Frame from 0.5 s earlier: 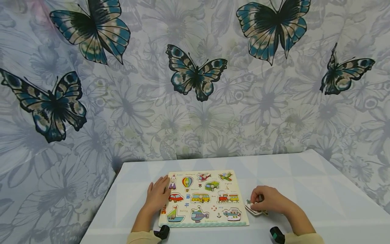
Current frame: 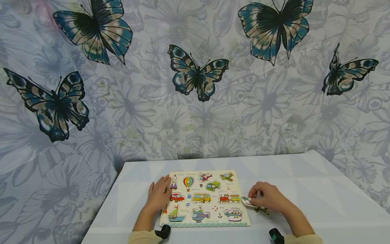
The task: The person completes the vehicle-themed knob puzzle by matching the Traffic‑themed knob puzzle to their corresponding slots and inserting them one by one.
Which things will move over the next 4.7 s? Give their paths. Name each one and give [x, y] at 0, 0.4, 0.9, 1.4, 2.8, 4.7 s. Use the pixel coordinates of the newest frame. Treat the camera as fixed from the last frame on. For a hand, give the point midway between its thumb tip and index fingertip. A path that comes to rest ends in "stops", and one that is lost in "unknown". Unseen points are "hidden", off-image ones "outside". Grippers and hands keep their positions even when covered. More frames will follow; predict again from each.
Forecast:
white ship puzzle piece: [249, 202] [240, 207] [233, 214] [232, 215] [235, 215] [235, 215]
right hand: [249, 202] [241, 207] [235, 214] [233, 217] [251, 204] [262, 209]

